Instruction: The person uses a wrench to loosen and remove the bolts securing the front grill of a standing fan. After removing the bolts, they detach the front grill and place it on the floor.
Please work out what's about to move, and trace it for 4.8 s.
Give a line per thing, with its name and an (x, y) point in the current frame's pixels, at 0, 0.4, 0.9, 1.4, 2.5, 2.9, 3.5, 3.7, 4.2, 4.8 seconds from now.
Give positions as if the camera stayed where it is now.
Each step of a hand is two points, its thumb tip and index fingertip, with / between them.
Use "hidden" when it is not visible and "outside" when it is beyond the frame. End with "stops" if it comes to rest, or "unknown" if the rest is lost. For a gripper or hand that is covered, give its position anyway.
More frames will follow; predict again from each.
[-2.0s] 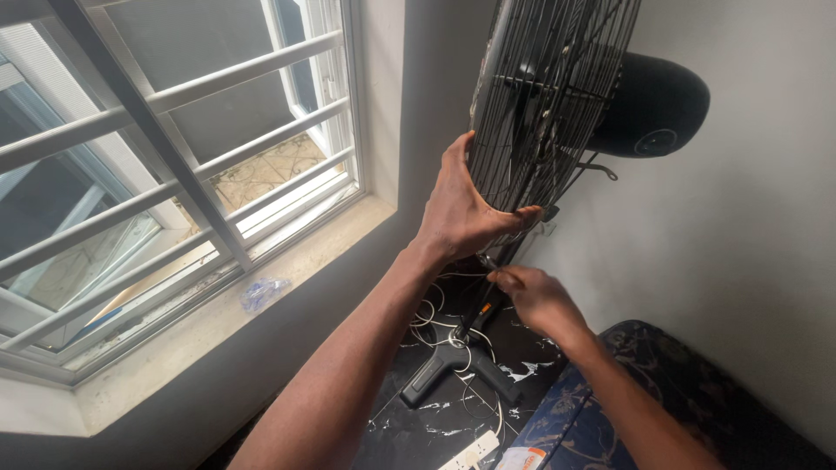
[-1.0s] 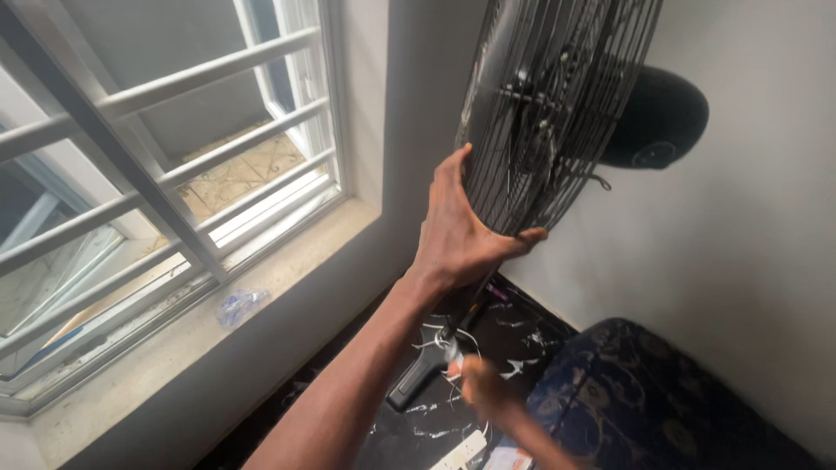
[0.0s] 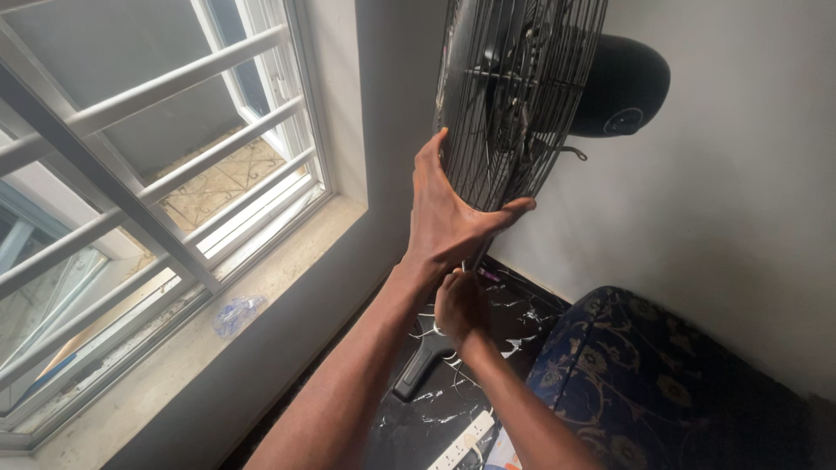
silver open-end wrench: (462, 270) (465, 273) (468, 274) (470, 275) (451, 305) (471, 280) (485, 266) (495, 276) (500, 292) (490, 280)
black standing fan with wire grill: (517, 104) (515, 108) (503, 95) (512, 82) stops
left hand: (529, 208)/(436, 130) (524, 190)/(438, 135) (521, 195)/(443, 138) (526, 177)/(434, 129) (514, 234)/(428, 155) (493, 245)/(430, 160) (487, 233)/(421, 169) (487, 232)/(421, 170) (496, 229)/(425, 160) (519, 196)/(441, 114)
right hand: (447, 283)/(455, 276) (453, 291)/(460, 279) (446, 314)/(446, 326) (472, 276)/(463, 294) (463, 278)/(445, 286) (474, 287)/(473, 269) (482, 274)/(471, 277) (510, 269)/(497, 267) (523, 285)/(506, 283) (500, 283)/(490, 285)

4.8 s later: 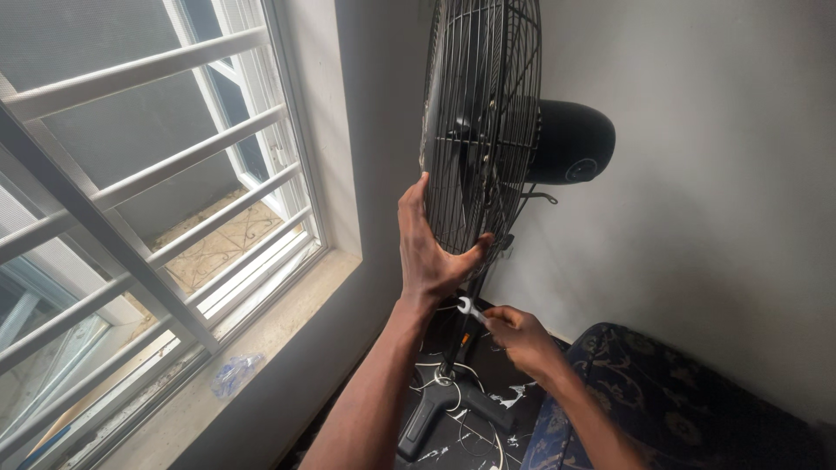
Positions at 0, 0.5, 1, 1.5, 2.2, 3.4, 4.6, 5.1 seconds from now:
silver open-end wrench: (482, 317) (473, 303) (464, 316) (462, 313) (458, 309) (466, 298) (470, 314) (467, 306)
left hand: (496, 237)/(425, 173) (494, 231)/(424, 174) (495, 231)/(423, 173) (495, 230)/(424, 171) (493, 227)/(428, 181) (490, 225)/(426, 189) (414, 271)/(403, 264) (454, 299)/(440, 293)
right hand: (492, 319)/(483, 322) (474, 303)/(473, 305) (468, 322)/(463, 317) (463, 321)/(463, 301) (458, 321)/(457, 301) (466, 301)/(465, 308) (475, 313)/(460, 314) (470, 303)/(462, 316)

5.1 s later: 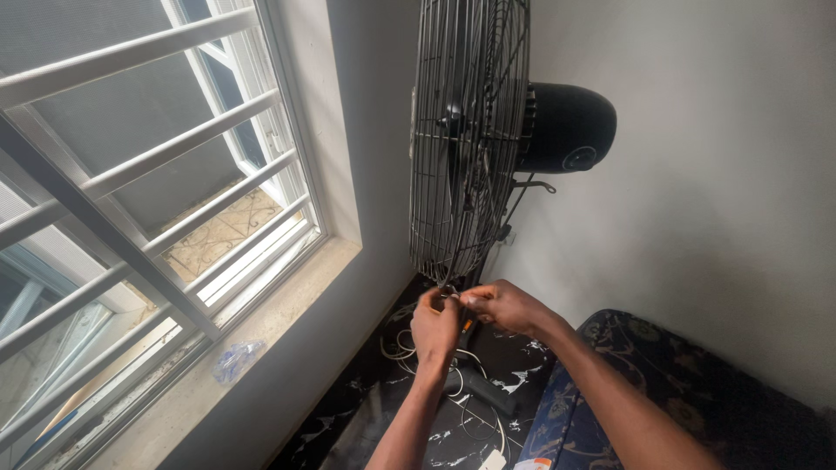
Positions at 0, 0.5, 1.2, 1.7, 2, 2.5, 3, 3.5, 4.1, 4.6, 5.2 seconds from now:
silver open-end wrench: (464, 300) (460, 298) (456, 293) (467, 311) (474, 300) (463, 295) (445, 300) (449, 305) stops
left hand: (450, 293)/(436, 286) (515, 210)/(428, 117) (506, 205)/(427, 126) (491, 207)/(409, 145) (492, 210)/(412, 152) (490, 209)/(414, 154) (489, 206)/(415, 153) (498, 206)/(418, 150) (481, 237)/(405, 154) (481, 236)/(405, 159) (484, 235)/(411, 172)
right hand: (466, 297)/(459, 310) (466, 294)/(456, 311) (462, 303)/(470, 312) (473, 319)/(468, 305) (478, 314)/(475, 299) (469, 298)/(464, 294) (444, 306)/(448, 302) (397, 360)/(387, 365) (460, 308)/(444, 314) (452, 308)/(437, 316) (454, 308)/(437, 316)

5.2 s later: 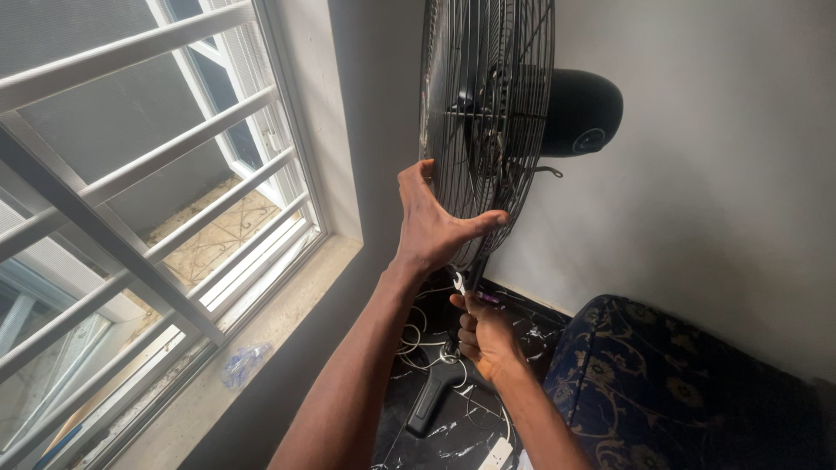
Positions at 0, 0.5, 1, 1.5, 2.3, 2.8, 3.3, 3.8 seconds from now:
silver open-end wrench: (465, 296) (465, 295) (464, 295) (463, 308) (470, 296) (475, 289) (477, 270) (486, 290)
right hand: (469, 294)/(452, 303) (471, 291)/(455, 302) (468, 288)/(456, 299) (463, 303)/(464, 310) (475, 302)/(471, 291) (478, 295)/(471, 285) (476, 273)/(474, 274) (496, 294)/(488, 289)

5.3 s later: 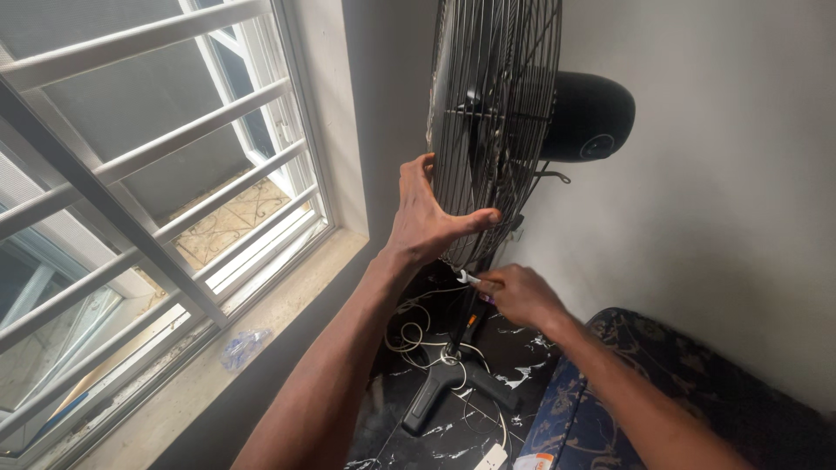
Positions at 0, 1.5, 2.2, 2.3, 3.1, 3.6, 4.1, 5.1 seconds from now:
silver open-end wrench: (479, 283) (479, 288) (475, 288) (476, 282) (475, 308) (467, 299) (460, 304) (483, 315)
right hand: (480, 285)/(478, 287) (479, 293)/(482, 286) (475, 290)/(477, 289) (480, 283)/(480, 287) (478, 319)/(479, 313) (469, 310)/(467, 292) (464, 310)/(451, 302) (487, 330)/(477, 308)

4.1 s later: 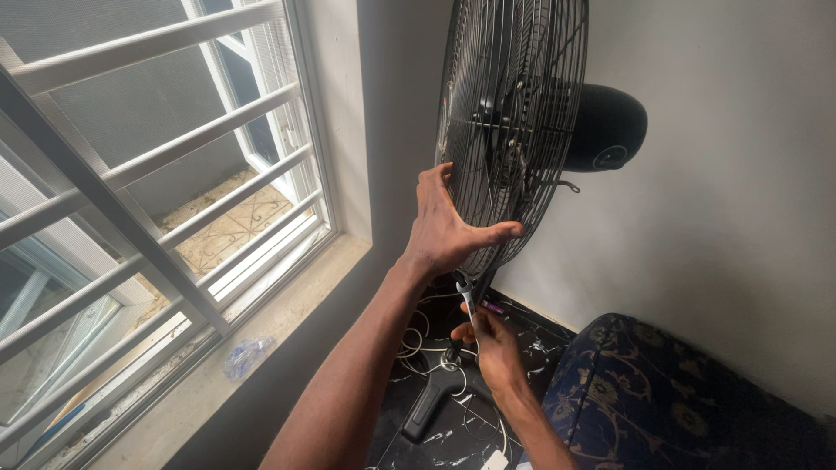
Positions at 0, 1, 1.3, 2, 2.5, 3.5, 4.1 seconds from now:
silver open-end wrench: (472, 311) (494, 322) (481, 302) (475, 302) (476, 302) (477, 296) (467, 331)
right hand: (476, 317)/(462, 309) (499, 337)/(487, 314) (484, 309)/(479, 296) (478, 311)/(474, 290) (477, 313)/(475, 291) (479, 297)/(477, 295) (473, 336)/(468, 331)

